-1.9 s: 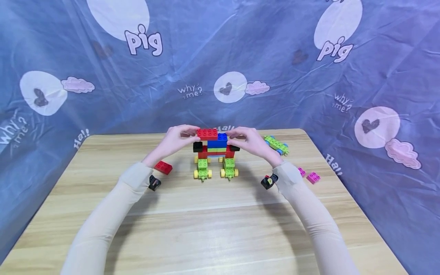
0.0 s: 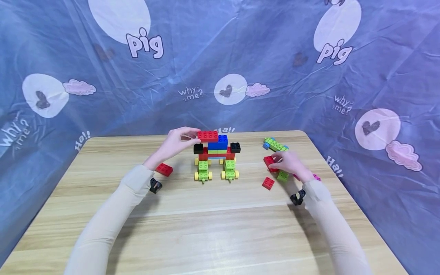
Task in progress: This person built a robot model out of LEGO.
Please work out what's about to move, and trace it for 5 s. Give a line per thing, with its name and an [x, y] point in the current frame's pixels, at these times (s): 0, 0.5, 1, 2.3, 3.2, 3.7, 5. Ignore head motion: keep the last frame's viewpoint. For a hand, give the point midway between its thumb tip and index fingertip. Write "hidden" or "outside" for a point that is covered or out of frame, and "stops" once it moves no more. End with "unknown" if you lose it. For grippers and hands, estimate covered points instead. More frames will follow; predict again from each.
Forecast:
red 2x4 brick: [271, 163] [265, 162] [259, 147] [232, 134] [229, 134] stops
right hand: [276, 163] [271, 161] [265, 146] [236, 134] [228, 134] stops

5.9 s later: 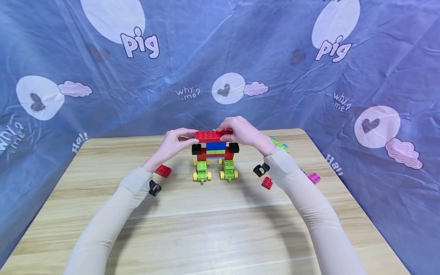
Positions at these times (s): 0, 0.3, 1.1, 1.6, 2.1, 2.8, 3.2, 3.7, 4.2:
left hand: [201, 136] [201, 137] [201, 137] [200, 137] [200, 137] [168, 159] [166, 168] [170, 171] [167, 172]
right hand: [222, 136] [222, 136] [237, 135] stops

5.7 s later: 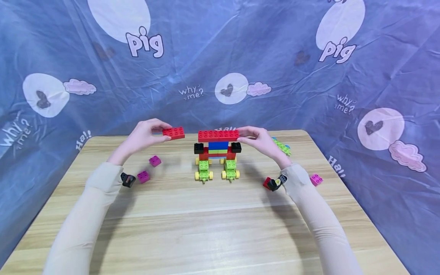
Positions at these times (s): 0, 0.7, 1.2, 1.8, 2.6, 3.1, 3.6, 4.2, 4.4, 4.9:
red 2x4 brick: [174, 133] [197, 126] [217, 129] stops
left hand: [172, 133] [197, 125] [217, 128] [220, 130] [219, 130] stops
right hand: [241, 135] [241, 135] [242, 135] [241, 135] [241, 135] [241, 135] [236, 129] [229, 129] stops

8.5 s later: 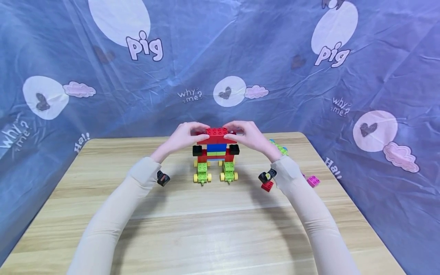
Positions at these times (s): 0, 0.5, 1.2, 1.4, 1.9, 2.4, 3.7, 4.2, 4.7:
pink 2x2 brick: hidden [142, 178] [142, 178] [142, 178] [142, 178] [141, 178] [160, 150] [175, 138] [184, 132]
left hand: [213, 132] [192, 134] [157, 153] [149, 160] [145, 177] [145, 181] [163, 151] [178, 139] [188, 132]
right hand: [228, 133] [228, 132] [230, 132] [233, 133] [236, 135] stops

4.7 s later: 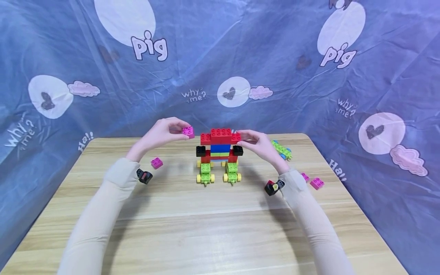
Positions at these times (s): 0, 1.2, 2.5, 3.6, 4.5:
pink 2x2 brick: [188, 132] [198, 133] stops
left hand: [192, 132] [203, 135] stops

